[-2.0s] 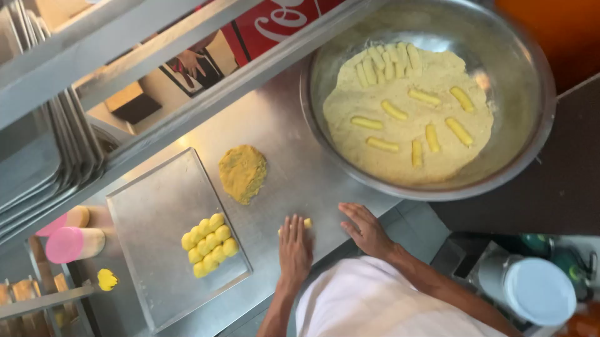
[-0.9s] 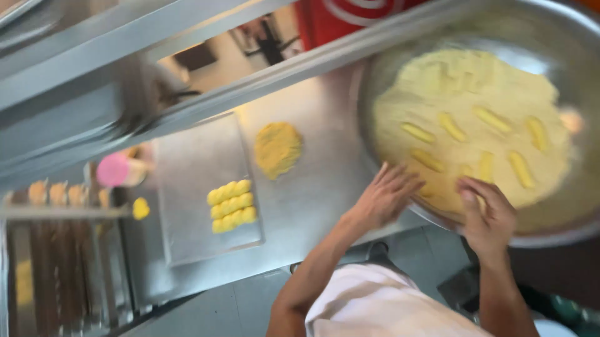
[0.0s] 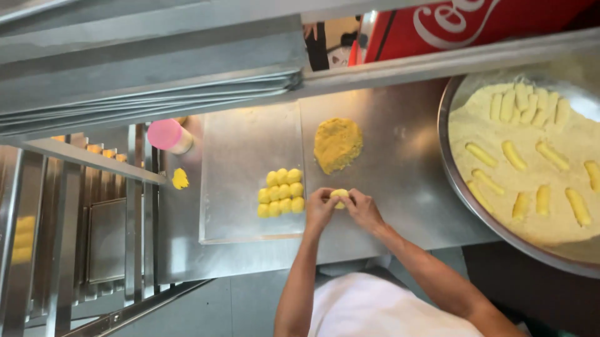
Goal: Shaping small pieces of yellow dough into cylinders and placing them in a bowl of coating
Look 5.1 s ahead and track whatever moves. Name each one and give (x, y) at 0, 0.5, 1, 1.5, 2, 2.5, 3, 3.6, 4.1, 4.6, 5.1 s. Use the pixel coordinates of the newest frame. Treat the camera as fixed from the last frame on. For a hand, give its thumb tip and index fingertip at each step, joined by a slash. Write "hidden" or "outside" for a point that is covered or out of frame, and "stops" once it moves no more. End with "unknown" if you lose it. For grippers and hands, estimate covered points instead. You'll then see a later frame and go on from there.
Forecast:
yellow dough piece: (339, 198) (332, 207) (344, 204) (349, 212) (347, 217) (347, 217) (347, 217) (351, 218) (352, 215) stops
left hand: (339, 197)/(336, 191) (326, 231)/(320, 224) (347, 217)/(348, 213) (361, 256)/(359, 235) (321, 251)/(325, 239) (332, 243)/(337, 233) (347, 247)/(347, 236) (340, 206)/(338, 205) (357, 231)/(350, 208) (338, 213)/(335, 207) (350, 216)/(353, 210)
right hand: (343, 197)/(346, 200) (303, 189)/(306, 173) (353, 219)/(346, 214) (368, 251)/(361, 233) (343, 160)/(341, 149) (350, 160)/(352, 154) (355, 175)/(355, 169) (346, 204)/(346, 200) (358, 190)/(357, 190) (359, 204)/(359, 193) (356, 216)/(349, 210)

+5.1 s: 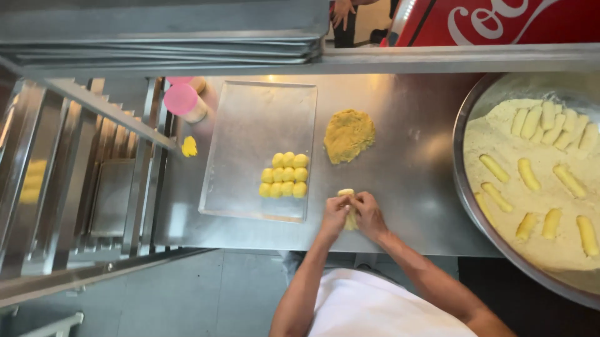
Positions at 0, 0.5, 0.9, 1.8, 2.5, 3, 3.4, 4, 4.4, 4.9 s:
yellow dough piece: (348, 206) (349, 210) (351, 212) (352, 212) (353, 231) (364, 221) (381, 167) (370, 208) (373, 192) (410, 183)
left hand: (349, 207)/(354, 202) (325, 190)/(326, 184) (351, 206)/(347, 189) (351, 212)/(349, 199) (349, 254)/(350, 231) (347, 222)/(356, 198) (267, 212)/(256, 192) (372, 238)/(379, 218) (413, 198)/(405, 172) (448, 184)/(435, 158)
right hand: (356, 208)/(349, 201) (326, 163)/(328, 163) (354, 206)/(351, 187) (354, 210)/(355, 198) (368, 256)/(360, 234) (354, 232)/(366, 218) (370, 129)/(395, 116) (408, 241)/(424, 229) (530, 229)/(510, 197) (575, 215)/(578, 192)

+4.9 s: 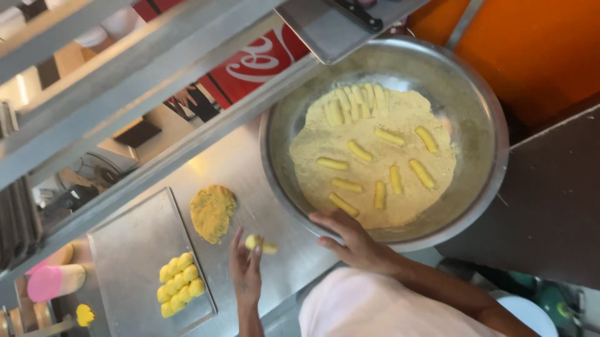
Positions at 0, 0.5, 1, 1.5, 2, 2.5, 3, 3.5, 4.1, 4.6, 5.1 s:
yellow dough piece: (261, 244) (314, 150) (300, 172) stops
yellow dough piece: (164, 294) (164, 294) (164, 294) (131, 307) (244, 264) (232, 273) (244, 263) (248, 272) stops
left hand: (258, 248)/(241, 230) (184, 300)/(173, 297) (156, 310)/(154, 307) (126, 314)/(123, 314) (241, 266)/(229, 262) (240, 292)/(227, 282) (246, 285)/(245, 283) (260, 321)/(251, 302) (208, 320)/(204, 303) (239, 328)/(233, 314) (232, 277)/(221, 263)
right hand: (319, 238)/(312, 217) (300, 165)/(309, 159) (246, 257)/(257, 235) (245, 278)/(244, 265) (235, 267)/(245, 264) (185, 271)/(190, 255) (248, 281)/(244, 282) (264, 312)/(253, 300) (198, 243)/(200, 241) (209, 237)/(213, 238) (234, 275)/(230, 265)

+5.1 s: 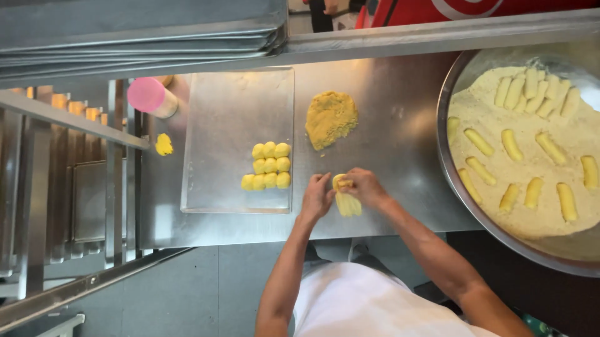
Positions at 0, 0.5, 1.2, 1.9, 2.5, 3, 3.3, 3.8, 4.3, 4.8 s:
yellow dough piece: (347, 197) (345, 191) (343, 190) (346, 197) (350, 198) (351, 200) (353, 211) (351, 220) (367, 196) (372, 176)
left hand: (334, 193)/(330, 174) (348, 210)/(349, 193) (344, 195)/(343, 188) (336, 177)/(331, 170) (340, 183)/(342, 173) (347, 206)/(346, 195) (351, 222)/(349, 217) (349, 228)/(354, 205) (318, 199)/(318, 170) (316, 210)/(317, 183)
right hand: (341, 191)/(340, 180) (352, 197)/(350, 194) (351, 192)/(349, 190) (341, 176)/(342, 166) (345, 182)/(344, 170) (355, 204)/(355, 196) (363, 221)/(364, 213) (355, 224)/(352, 209) (343, 202)/(359, 184) (350, 179)/(365, 161)

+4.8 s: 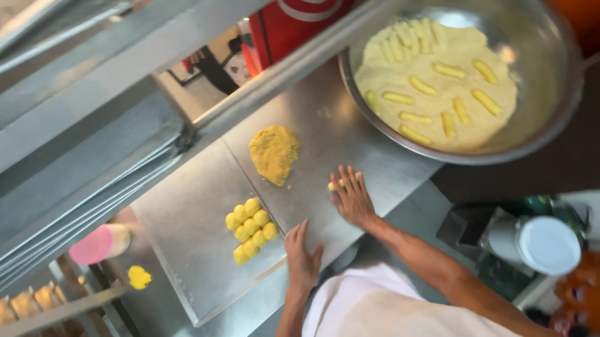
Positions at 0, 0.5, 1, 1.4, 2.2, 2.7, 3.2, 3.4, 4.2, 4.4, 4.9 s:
yellow dough piece: (345, 182) (365, 192) (451, 38) (398, 77) stops
yellow dough piece: (241, 255) (241, 255) (241, 255) (234, 255) (320, 210) (325, 209) (330, 200) (330, 201) (328, 202) (330, 201) (338, 207)
left hand: (322, 244)/(307, 221) (374, 194)/(377, 183) (414, 134)/(400, 114) (242, 259)/(230, 259) (323, 214)/(313, 207) (315, 227)/(301, 218) (342, 212)/(335, 204) (349, 216)/(343, 203) (340, 218)/(338, 213) (348, 226)/(344, 214) (372, 248)/(362, 230)
right hand: (331, 197)/(332, 175) (406, 192)/(404, 172) (473, 32)/(471, 13) (418, 69)/(419, 57) (321, 208)/(321, 205) (287, 210)/(281, 188) (337, 186)/(333, 187) (320, 178)/(314, 174) (347, 215)/(339, 213) (352, 217)/(343, 213) (376, 241)/(361, 228)

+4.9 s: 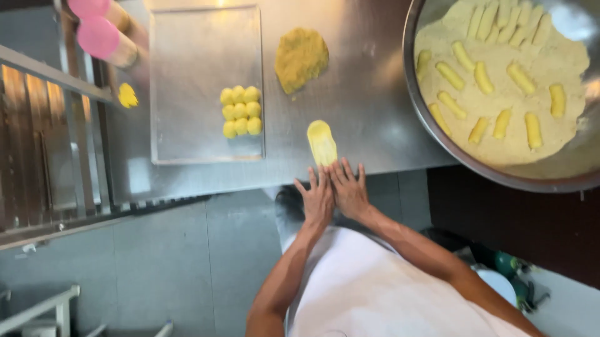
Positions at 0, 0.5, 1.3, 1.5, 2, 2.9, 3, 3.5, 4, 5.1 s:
pinch of dark yellow filling: hidden hidden hidden (313, 106) (315, 128) (316, 128) (317, 127) hidden hidden hidden
left hand: (326, 191)/(328, 171) (257, 159)/(259, 146) (304, 175)/(302, 164) (292, 155)/(290, 146) (307, 132)/(303, 117) (312, 138)/(309, 119) (316, 138)/(314, 121) (328, 149)/(327, 138) (328, 140)/(325, 136) (322, 138)/(317, 120)
right hand: (334, 189)/(329, 169) (282, 79)/(277, 73) (297, 89)/(300, 89) (310, 116)/(314, 103) (320, 110)/(319, 107) (317, 133)/(316, 130) (319, 132)/(318, 120) (333, 145)/(329, 138) (329, 135)/(325, 132) (324, 139)/(324, 123)

